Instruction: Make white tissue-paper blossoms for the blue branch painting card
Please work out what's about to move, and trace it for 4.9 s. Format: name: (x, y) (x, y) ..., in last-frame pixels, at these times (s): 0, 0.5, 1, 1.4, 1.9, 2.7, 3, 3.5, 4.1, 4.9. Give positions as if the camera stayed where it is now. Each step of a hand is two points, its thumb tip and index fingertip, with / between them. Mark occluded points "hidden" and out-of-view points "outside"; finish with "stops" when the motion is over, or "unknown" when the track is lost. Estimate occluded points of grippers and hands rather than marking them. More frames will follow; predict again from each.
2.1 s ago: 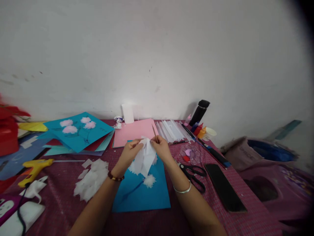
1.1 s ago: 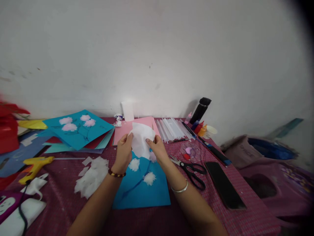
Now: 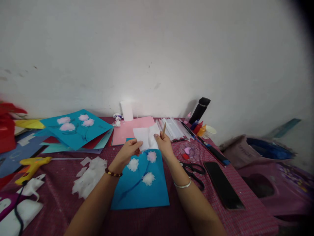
large white tissue sheet: (150, 136) (150, 137) (156, 143) (153, 138) (147, 157) (148, 154) (146, 158) (143, 159) (143, 165) (150, 164)
rectangular white tissue strip: (142, 136) (142, 135) (151, 142) (149, 137) hidden hidden hidden hidden hidden hidden
thin wooden stick: (164, 130) (162, 130) (165, 129) (167, 131) (159, 135) (154, 132) (159, 136) (158, 135) (156, 136) (160, 133)
left hand: (143, 141)/(142, 143) (145, 152)/(153, 149) (154, 157)/(154, 159) (148, 152)/(151, 153) (146, 147)/(144, 147) (143, 149)/(141, 150) (142, 145)/(141, 146) (144, 146)/(145, 148) (148, 149)/(146, 149) (149, 154)/(148, 150)
right hand: (155, 135)/(155, 136) (153, 137)/(154, 138) (155, 136)/(157, 138) (157, 135)/(159, 138) (154, 147)/(146, 135) (150, 146)/(148, 143) (148, 148)/(149, 148) (148, 145)/(152, 146) (148, 147)/(149, 146) (149, 141)/(153, 143)

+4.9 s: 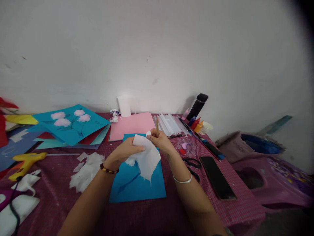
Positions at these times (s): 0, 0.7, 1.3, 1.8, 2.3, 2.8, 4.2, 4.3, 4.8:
large white tissue sheet: (147, 158) (148, 154) (138, 145) (143, 155) (147, 159) (143, 155) (144, 162) (144, 163) (149, 162)
thin wooden stick: (158, 128) (157, 127) (158, 126) (160, 128) (149, 135) (157, 129) (151, 134) (150, 134) (154, 132)
right hand: (146, 136)/(150, 138) (148, 136)/(152, 137) (147, 136)/(151, 136) (150, 138)/(151, 137) (145, 147)/(146, 146) (147, 138)/(148, 140) (143, 144)/(138, 139) (142, 147)/(136, 139) (146, 141)/(146, 142)

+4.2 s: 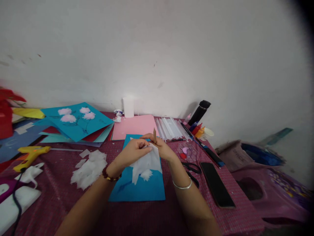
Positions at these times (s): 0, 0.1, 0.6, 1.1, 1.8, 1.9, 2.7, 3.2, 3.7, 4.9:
large white tissue sheet: (147, 163) (147, 163) (152, 163) (156, 154) (155, 156) (155, 156) (153, 157) (157, 153) (157, 154) (158, 165)
rectangular white tissue strip: hidden hidden hidden hidden hidden hidden hidden (148, 150) (151, 147) (145, 140)
thin wooden stick: (155, 135) (154, 136) (157, 133) (163, 130) (156, 132) (159, 130) (161, 129) (165, 127) (166, 127) (163, 128)
left hand: (152, 149)/(149, 153) (152, 146)/(148, 152) (149, 148)/(146, 153) (152, 146)/(151, 143) (153, 145)/(150, 151) (154, 146)/(149, 152) (151, 146)/(148, 137) (149, 140)/(149, 137) (152, 148)/(155, 143) (140, 132)/(140, 136)
right hand: (147, 145)/(142, 140) (146, 147)/(140, 139) (150, 142)/(149, 143) (154, 137)/(153, 137) (149, 139)/(150, 140) (150, 137)/(151, 139) (150, 138)/(151, 139) (154, 135)/(155, 136) (155, 133)/(157, 134) (162, 135)/(155, 136)

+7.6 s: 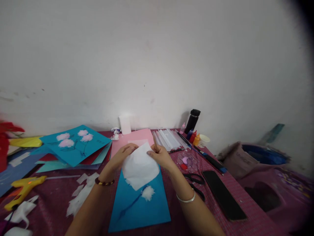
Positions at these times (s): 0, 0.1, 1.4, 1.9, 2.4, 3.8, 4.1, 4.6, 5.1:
large white tissue sheet: (141, 167) (143, 171) (140, 153) (150, 158) (147, 171) (132, 159) (145, 165) (145, 166) (146, 171)
thin wooden stick: (155, 144) (151, 146) (162, 140) (161, 144) (155, 149) (154, 152) (150, 148) (155, 141) (149, 146)
left hand: (139, 152)/(140, 152) (141, 153)/(140, 153) (131, 143)/(130, 146) (149, 158)/(149, 164) (145, 151)/(145, 158) (145, 158)/(146, 163) (146, 156)/(146, 162) (142, 156)/(141, 160) (145, 151)/(143, 155)
right hand: (147, 153)/(152, 155) (146, 154)/(149, 155) (153, 148)/(156, 147) (154, 151)/(152, 149) (150, 154)/(148, 154) (148, 153)/(150, 157) (146, 155)/(147, 157) (150, 150)/(152, 152) (147, 154)/(150, 156)

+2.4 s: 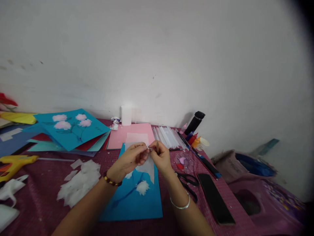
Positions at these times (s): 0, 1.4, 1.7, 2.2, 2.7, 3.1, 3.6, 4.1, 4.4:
large white tissue sheet: (147, 167) (132, 152) (145, 160) (144, 161) (144, 166) (143, 157) (143, 160) (138, 160) (138, 184)
thin wooden stick: (158, 146) (155, 148) (152, 143) (158, 137) (151, 141) (156, 140) (147, 142) (149, 143) (160, 168)
left hand: (147, 146)/(146, 153) (145, 153)/(146, 159) (147, 151)/(146, 157) (143, 150)/(141, 154) (146, 146)/(143, 149) (143, 146)/(138, 148) (144, 154)/(146, 151) (140, 154)/(149, 143) (143, 179)/(154, 163)
right hand: (151, 150)/(150, 149) (150, 148)/(151, 153) (147, 150)/(148, 152) (151, 145)/(152, 148) (147, 149)/(150, 152) (150, 146)/(151, 149) (143, 151)/(148, 152) (145, 154)/(148, 153) (151, 183)/(155, 181)

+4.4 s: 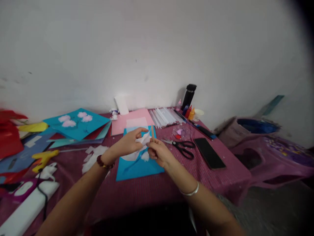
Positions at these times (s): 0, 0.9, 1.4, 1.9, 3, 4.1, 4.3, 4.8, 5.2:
large white tissue sheet: (136, 148) (141, 169) (140, 173) (145, 175) (149, 181) (150, 183) stops
thin wooden stick: (152, 134) (159, 158) (158, 159) (161, 160) (158, 156) (157, 156) (157, 156) (153, 163) (155, 160)
left hand: (140, 144)/(148, 133) (150, 180)/(149, 185) (147, 178)/(146, 171) (144, 173)/(144, 177) (148, 169)/(145, 176) (147, 169)/(150, 172) (148, 168)/(150, 173) (150, 172)/(153, 174) (150, 170)/(152, 175)
right hand: (146, 145)/(150, 144) (155, 173)/(158, 170) (155, 172)/(156, 167) (156, 173)/(157, 165) (153, 169)/(156, 170) (153, 167)/(155, 169) (154, 167)/(155, 168) (155, 170)/(157, 173) (155, 169)/(155, 168)

